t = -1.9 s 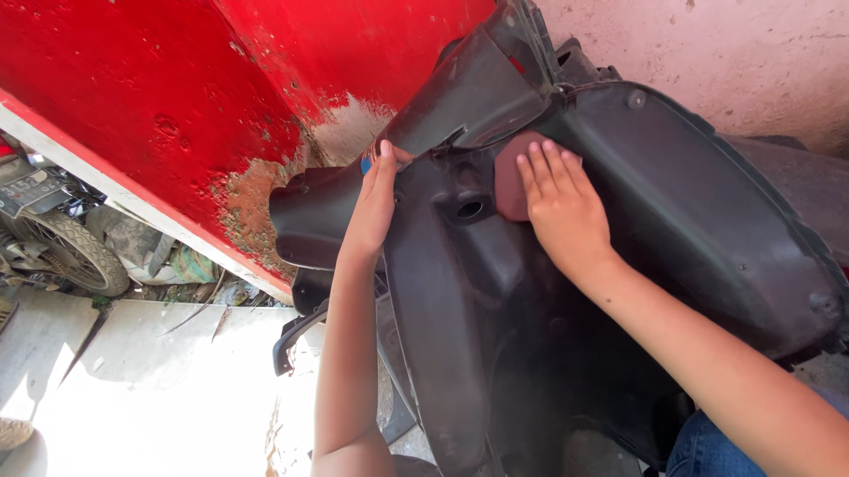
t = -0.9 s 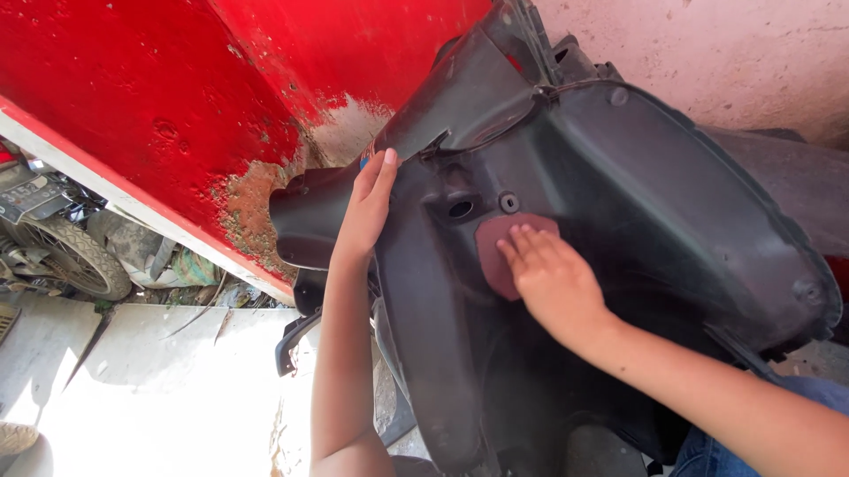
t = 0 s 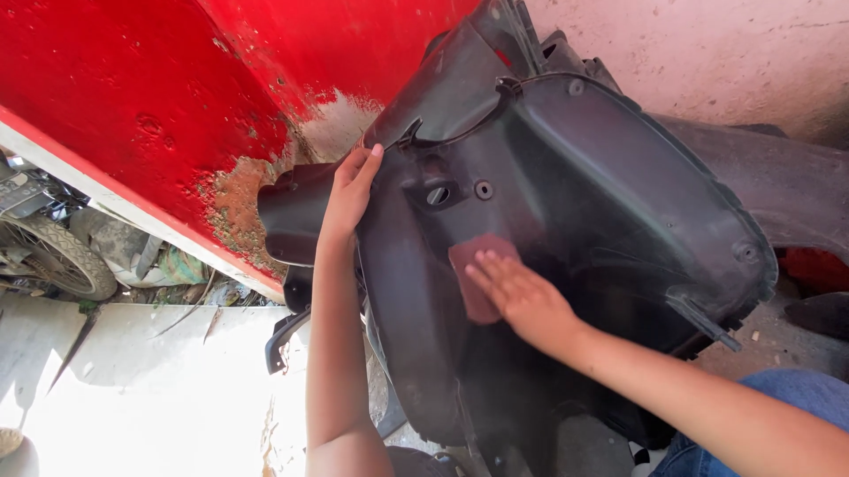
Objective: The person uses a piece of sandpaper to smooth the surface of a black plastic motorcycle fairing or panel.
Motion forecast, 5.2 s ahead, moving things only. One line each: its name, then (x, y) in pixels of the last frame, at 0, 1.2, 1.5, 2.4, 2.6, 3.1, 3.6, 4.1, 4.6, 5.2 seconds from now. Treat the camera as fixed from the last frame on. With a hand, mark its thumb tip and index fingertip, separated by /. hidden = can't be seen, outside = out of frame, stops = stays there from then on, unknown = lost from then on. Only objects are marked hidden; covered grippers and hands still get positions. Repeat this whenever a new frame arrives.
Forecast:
reddish-brown sandpaper piece: (484, 277) (442, 271) (441, 314) (474, 284) (450, 322) (468, 301) (496, 256) (528, 231) (490, 271) (445, 276)
left hand: (378, 149)/(383, 167) (382, 150)/(383, 164) (380, 157)/(382, 161) (381, 152)/(384, 162) (385, 149)/(390, 159) (393, 153)/(394, 149) (413, 165)/(396, 151) (418, 172)/(389, 147) (395, 152)/(386, 136) (386, 157)/(376, 140)
right hand: (512, 296)/(474, 261) (482, 299)/(442, 248) (488, 341)/(440, 286) (502, 332)/(462, 269) (486, 366)/(449, 296) (503, 341)/(463, 283) (518, 282)/(488, 240) (546, 254)/(528, 215) (494, 312)/(473, 263) (444, 296)/(446, 269)

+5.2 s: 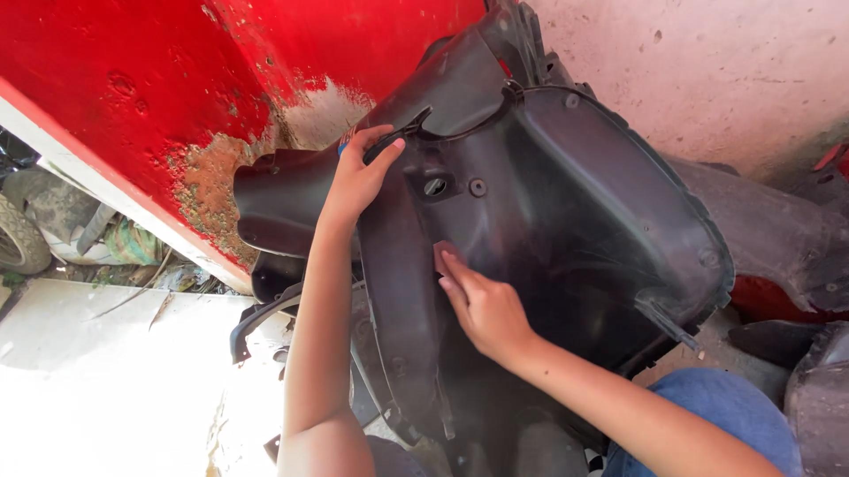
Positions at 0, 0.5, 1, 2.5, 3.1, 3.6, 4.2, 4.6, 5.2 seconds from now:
reddish-brown sandpaper piece: (447, 264) (425, 254) (429, 241) (455, 291) (467, 293) (450, 305) (475, 293) (474, 307) (441, 351)
left hand: (398, 144)/(388, 128) (397, 144)/(391, 130) (395, 143)/(391, 131) (412, 146)/(388, 139) stops
right hand: (445, 282)/(448, 257) (432, 283)/(431, 241) (438, 266)/(438, 232) (442, 344)/(481, 273) (456, 334)/(465, 281) (436, 363)/(449, 296) (455, 333)/(471, 284) (454, 359)/(467, 306) (448, 389)/(445, 340)

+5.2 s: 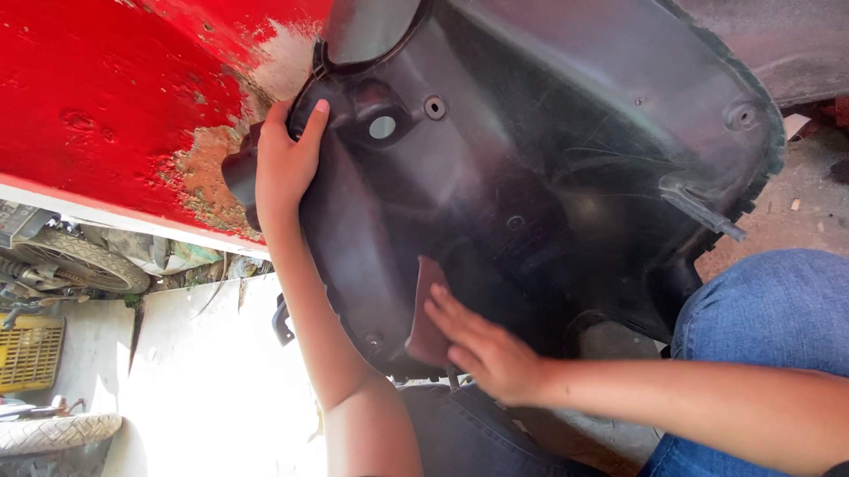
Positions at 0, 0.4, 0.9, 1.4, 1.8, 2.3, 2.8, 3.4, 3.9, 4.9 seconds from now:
reddish-brown sandpaper piece: (430, 314) (425, 271) (435, 201) (425, 205) (428, 201) (423, 210) (486, 124) (479, 167) (478, 157) (522, 66)
right hand: (447, 350)/(431, 301) (437, 313)/(422, 260) (421, 241)/(421, 185) (409, 252)/(410, 192) (405, 255)/(407, 191) (417, 261)/(405, 200) (469, 177)/(462, 119) (460, 229)/(462, 162) (480, 195)/(468, 136) (521, 103)/(524, 42)

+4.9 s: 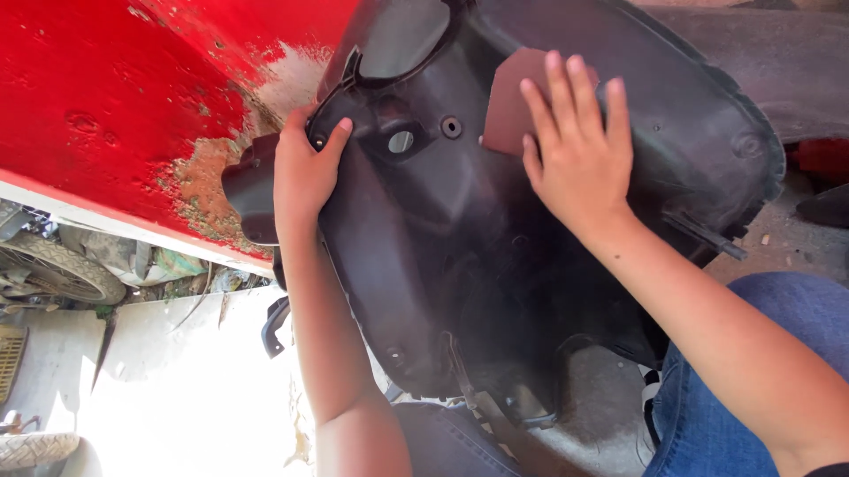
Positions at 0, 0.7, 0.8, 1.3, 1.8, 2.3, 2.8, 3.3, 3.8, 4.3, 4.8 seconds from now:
reddish-brown sandpaper piece: (533, 103) (539, 67) (540, 63) (501, 101) (488, 144) (488, 162) (462, 181) (455, 210) (462, 190) (438, 193) (469, 211)
right hand: (530, 136)/(537, 83) (524, 127)/(535, 63) (531, 115)/(553, 51) (496, 138)/(504, 80) (473, 189)/(484, 128) (513, 214)/(458, 157) (456, 228)/(460, 155) (453, 258)/(429, 204) (463, 198)/(442, 184) (446, 206)/(427, 189) (497, 196)/(481, 179)

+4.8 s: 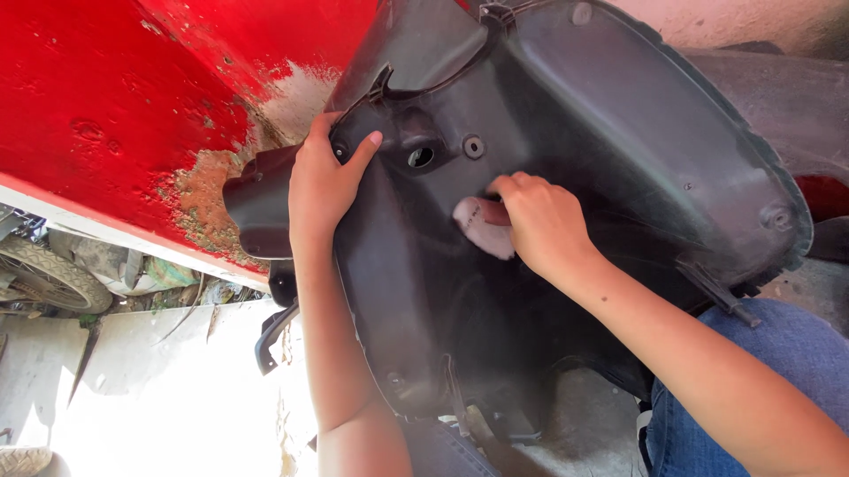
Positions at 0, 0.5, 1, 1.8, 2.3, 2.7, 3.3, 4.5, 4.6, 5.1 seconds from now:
reddish-brown sandpaper piece: (486, 227) (476, 185) (478, 202) (482, 186) (511, 128) (536, 132) (525, 148) (549, 124) (553, 121) (574, 115)
right hand: (515, 213)/(499, 195) (479, 190)/(484, 190) (502, 248)/(478, 213) (451, 220)/(457, 167) (494, 151)/(497, 78) (507, 154)/(524, 81) (534, 166)/(505, 122) (575, 141)/(572, 99) (582, 137)/(572, 92) (566, 148)/(562, 76)

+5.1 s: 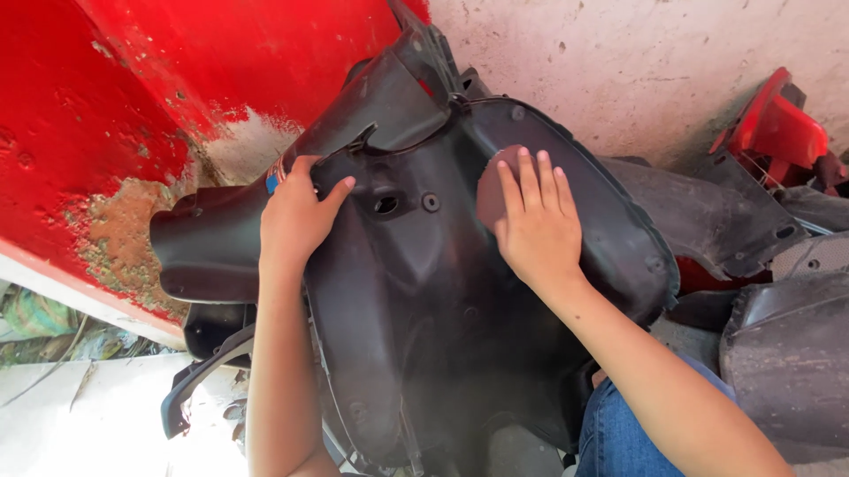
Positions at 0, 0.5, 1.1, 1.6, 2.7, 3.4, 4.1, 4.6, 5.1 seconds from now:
reddish-brown sandpaper piece: (513, 191) (503, 177) (530, 194) (537, 194) (490, 207) (510, 192) (478, 237) (494, 231) (501, 236)
left hand: (350, 184)/(316, 162) (362, 191)/(315, 162) (361, 193)/(318, 166) (360, 192)/(318, 166) (366, 192)/(324, 162) (344, 194)/(298, 168) stops
right hand: (507, 216)/(506, 161) (483, 199)/(493, 150) (520, 216)/(533, 168) (516, 212)/(525, 166) (485, 226)/(485, 182) (499, 213)/(500, 167) (470, 257)/(462, 216) (488, 252)/(480, 211) (494, 254)/(485, 216)

